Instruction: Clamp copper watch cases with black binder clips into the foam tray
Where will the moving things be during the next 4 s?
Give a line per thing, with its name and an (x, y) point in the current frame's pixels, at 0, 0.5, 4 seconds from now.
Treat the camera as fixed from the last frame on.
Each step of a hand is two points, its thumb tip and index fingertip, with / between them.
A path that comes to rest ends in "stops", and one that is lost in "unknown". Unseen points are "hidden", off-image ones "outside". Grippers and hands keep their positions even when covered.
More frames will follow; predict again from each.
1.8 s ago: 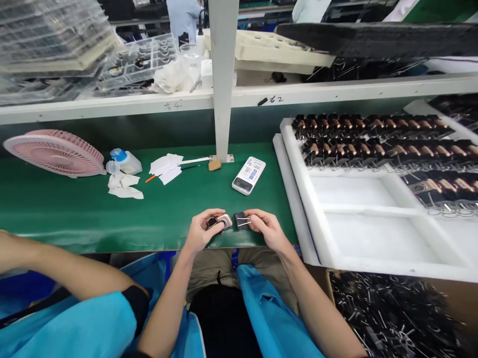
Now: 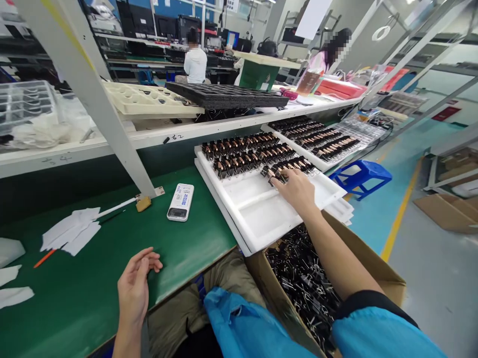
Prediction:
copper watch case: (275, 174) (265, 178) hidden
black binder clip: (277, 181) (269, 187) hidden
left hand: (149, 257)/(152, 249) (151, 260)/(159, 279) (74, 289)/(78, 280)
right hand: (276, 177)/(280, 177) (148, 236)/(149, 236) unknown

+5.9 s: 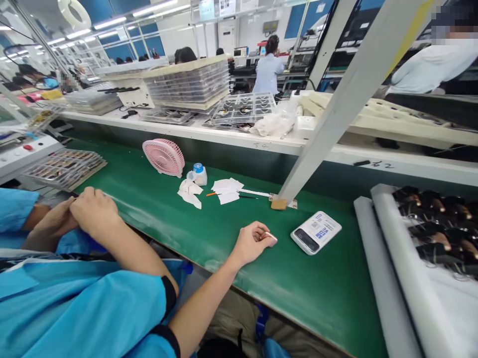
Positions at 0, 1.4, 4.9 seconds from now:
copper watch case: (270, 238) (269, 236) (266, 250)
left hand: (277, 241)/(269, 234) (275, 238)/(268, 231) (272, 256)/(268, 248)

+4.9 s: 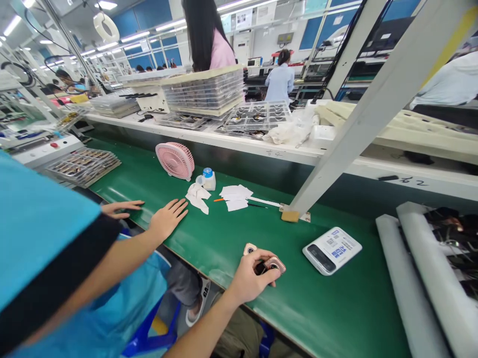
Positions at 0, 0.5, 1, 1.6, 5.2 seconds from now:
black binder clip: hidden hidden outside (297, 277) hidden
left hand: (283, 271)/(278, 262) (261, 259)/(256, 244) (266, 255)/(258, 245) (286, 281)/(286, 267) (250, 257)/(248, 255)

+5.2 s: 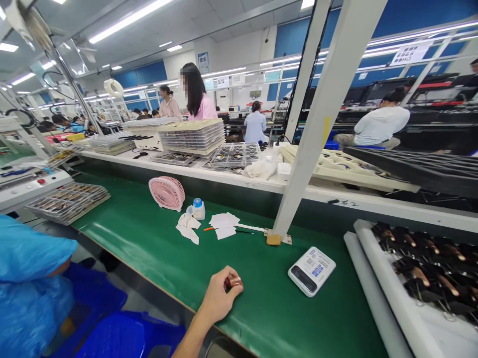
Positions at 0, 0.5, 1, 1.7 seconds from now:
copper watch case: (235, 281) (235, 279) (251, 281) (259, 290)
black binder clip: hidden hidden outside (273, 300)
left hand: (240, 286)/(238, 284) (240, 284)/(242, 280) (252, 279)/(247, 274) (261, 286)/(257, 280)

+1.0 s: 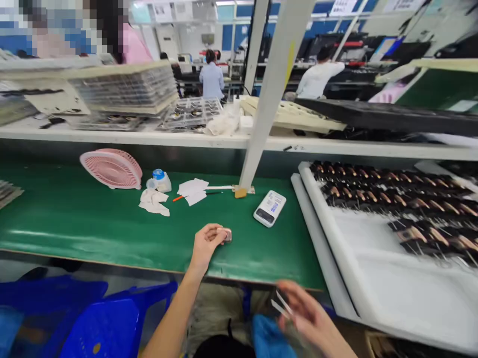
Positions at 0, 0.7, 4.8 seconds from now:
copper watch case: (226, 235) (234, 240) (223, 245)
black binder clip: (285, 305) (246, 243) (216, 252)
left hand: (227, 233)/(223, 230) (235, 236)/(231, 232) (237, 252)/(224, 237)
right hand: (288, 303)/(273, 287) (252, 242)/(245, 244) unknown

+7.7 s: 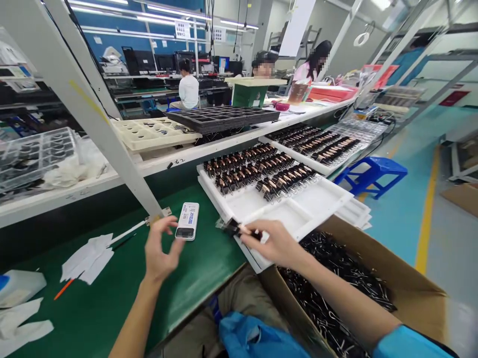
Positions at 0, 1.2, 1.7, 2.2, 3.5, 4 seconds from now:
left hand: (182, 235)/(175, 218) (145, 237)/(155, 240) (148, 247)/(157, 246) (141, 279)/(152, 276) (141, 285)/(151, 281) (148, 279)/(155, 278)

